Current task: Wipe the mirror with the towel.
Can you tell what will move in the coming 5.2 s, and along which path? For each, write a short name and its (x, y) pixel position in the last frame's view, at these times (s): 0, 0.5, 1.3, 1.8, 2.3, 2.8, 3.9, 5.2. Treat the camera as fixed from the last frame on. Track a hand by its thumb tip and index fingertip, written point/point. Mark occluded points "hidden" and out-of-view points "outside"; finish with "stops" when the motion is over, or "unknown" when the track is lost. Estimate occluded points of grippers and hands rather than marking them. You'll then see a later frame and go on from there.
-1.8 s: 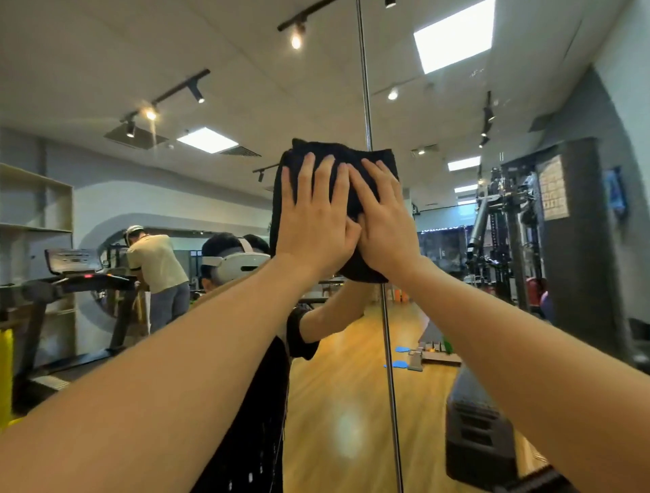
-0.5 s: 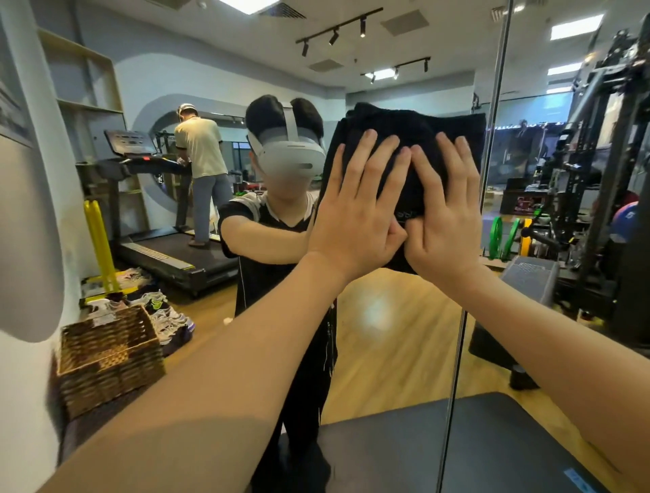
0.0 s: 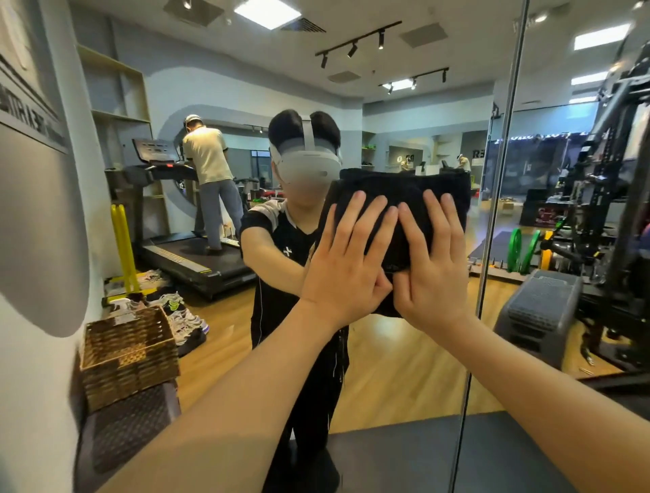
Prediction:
black folded towel: (390, 236) (280, 201) outside (36, 209) (244, 207) (415, 220) (298, 255) (306, 276)
left hand: (375, 258)/(383, 206) (259, 228)/(260, 168) outside (43, 235)/outside (246, 235)/(223, 179) (426, 246)/(418, 191) (275, 285)/(277, 231) (310, 292)/(292, 234)
right hand: (399, 248)/(408, 204) (275, 221)/(287, 162) outside (36, 234)/(18, 172) (262, 220)/(254, 164) (439, 234)/(442, 183) (294, 282)/(299, 225) (318, 274)/(315, 227)

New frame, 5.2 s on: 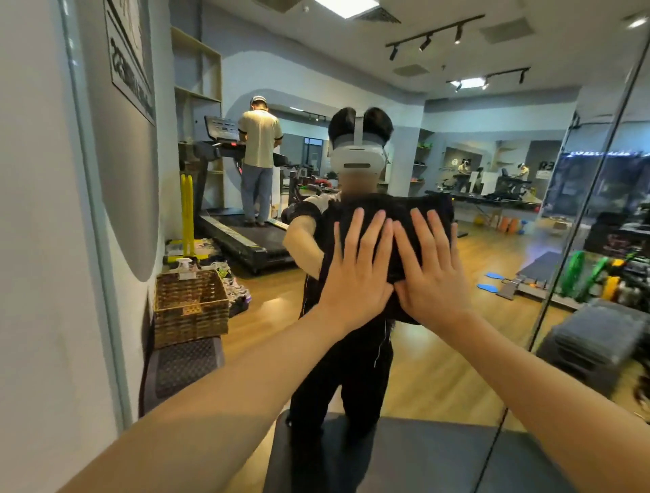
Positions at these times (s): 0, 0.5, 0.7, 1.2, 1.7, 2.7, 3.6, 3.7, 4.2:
black folded towel: (388, 254) (231, 103) (133, 148) (141, 274) (196, 288) (491, 329) (473, 341) (444, 346) (319, 324)
left hand: (390, 268)/(382, 216) (220, 120)/(207, 61) (132, 164)/(104, 113) (146, 290)/(121, 256) (204, 305)/(181, 272) (494, 348)/(496, 305) (451, 366)/(464, 326) (425, 370)/(439, 331) (289, 352)/(298, 313)
right hand: (397, 254)/(404, 212) (222, 114)/(227, 54) (120, 166)/(120, 109) (147, 298)/(141, 256) (210, 302)/(202, 273) (517, 337)/(514, 303) (457, 369)/(481, 322) (429, 373)/(455, 328) (293, 353)/(315, 309)

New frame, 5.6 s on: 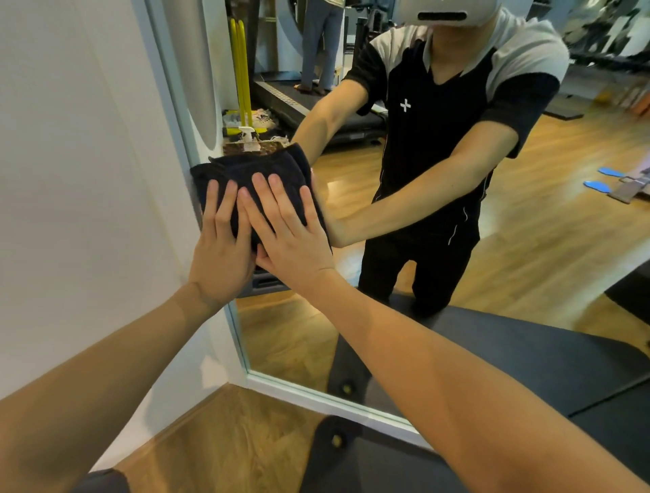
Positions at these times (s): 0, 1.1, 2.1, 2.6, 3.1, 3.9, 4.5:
black folded towel: (258, 205) (492, 265) (621, 299) outside (597, 346) (364, 281) (254, 282)
left hand: (259, 229)/(236, 192) (484, 275)/(503, 233) (623, 315)/(648, 273) outside (585, 362)/(624, 342) (341, 297)/(350, 274) (241, 282)/(237, 264)
right hand: (266, 226)/(258, 188) (492, 265)/(522, 231) (638, 300)/outside outside (599, 354)/(645, 333) (349, 301)/(370, 271) (246, 297)/(240, 268)

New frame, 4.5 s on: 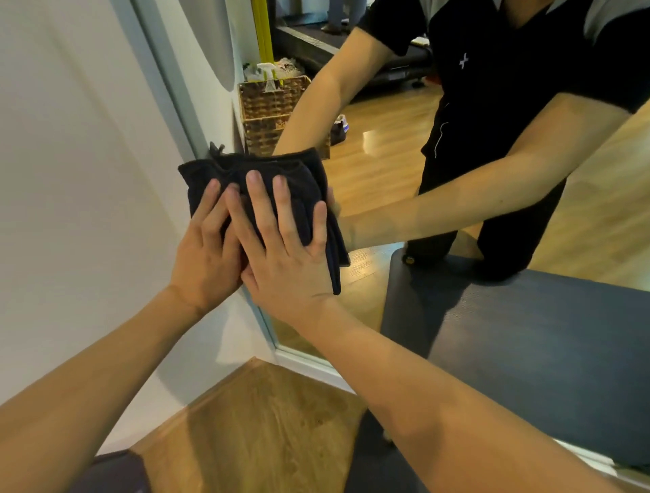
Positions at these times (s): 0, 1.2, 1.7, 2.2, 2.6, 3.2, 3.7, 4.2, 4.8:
black folded towel: (268, 218) (573, 362) outside outside outside outside (579, 402) (362, 327) (294, 319)
left hand: (250, 222)/(238, 186) (567, 387)/(580, 356) outside outside outside outside (533, 404)/(576, 394) (328, 327)/(345, 316) (271, 333)/(273, 302)
right hand: (257, 242)/(243, 191) (583, 386)/(616, 370) outside outside outside (643, 445)/outside (512, 401)/(597, 386) (345, 341)/(358, 315) (286, 334)/(276, 314)

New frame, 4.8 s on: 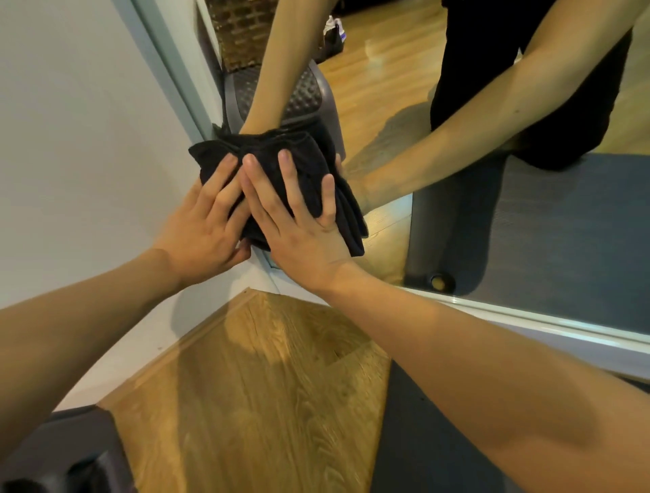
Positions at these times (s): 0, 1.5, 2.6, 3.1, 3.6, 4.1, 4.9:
black folded towel: (282, 191) outside hidden hidden hidden hidden hidden
left hand: (253, 225)/(247, 170) (644, 403)/outside unknown
right hand: (270, 209)/(247, 171) outside unknown

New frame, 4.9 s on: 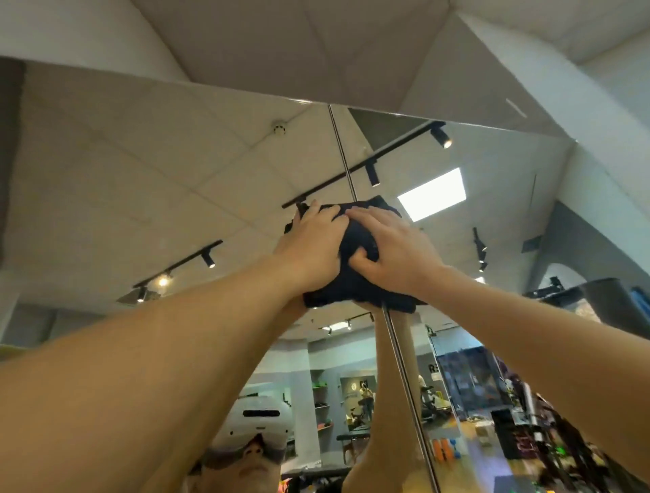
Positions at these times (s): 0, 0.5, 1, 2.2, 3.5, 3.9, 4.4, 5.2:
black folded towel: (353, 254) (353, 128) (436, 139) (577, 160) (533, 165) (485, 151) (411, 137) (375, 146)
left hand: (334, 234)/(345, 200) (344, 112)/(347, 106) (436, 125)/(432, 114) (583, 149)/(577, 137) (531, 153)/(531, 141) (475, 140)/(475, 130) (395, 130)/(398, 125) (363, 144)/(363, 132)
right hand: (349, 235)/(346, 200) (353, 103)/(344, 105) (448, 118)/(431, 117) (593, 144)/(572, 141) (546, 146)/(530, 142) (486, 133)/(476, 129) (405, 118)/(401, 119) (369, 132)/(365, 128)

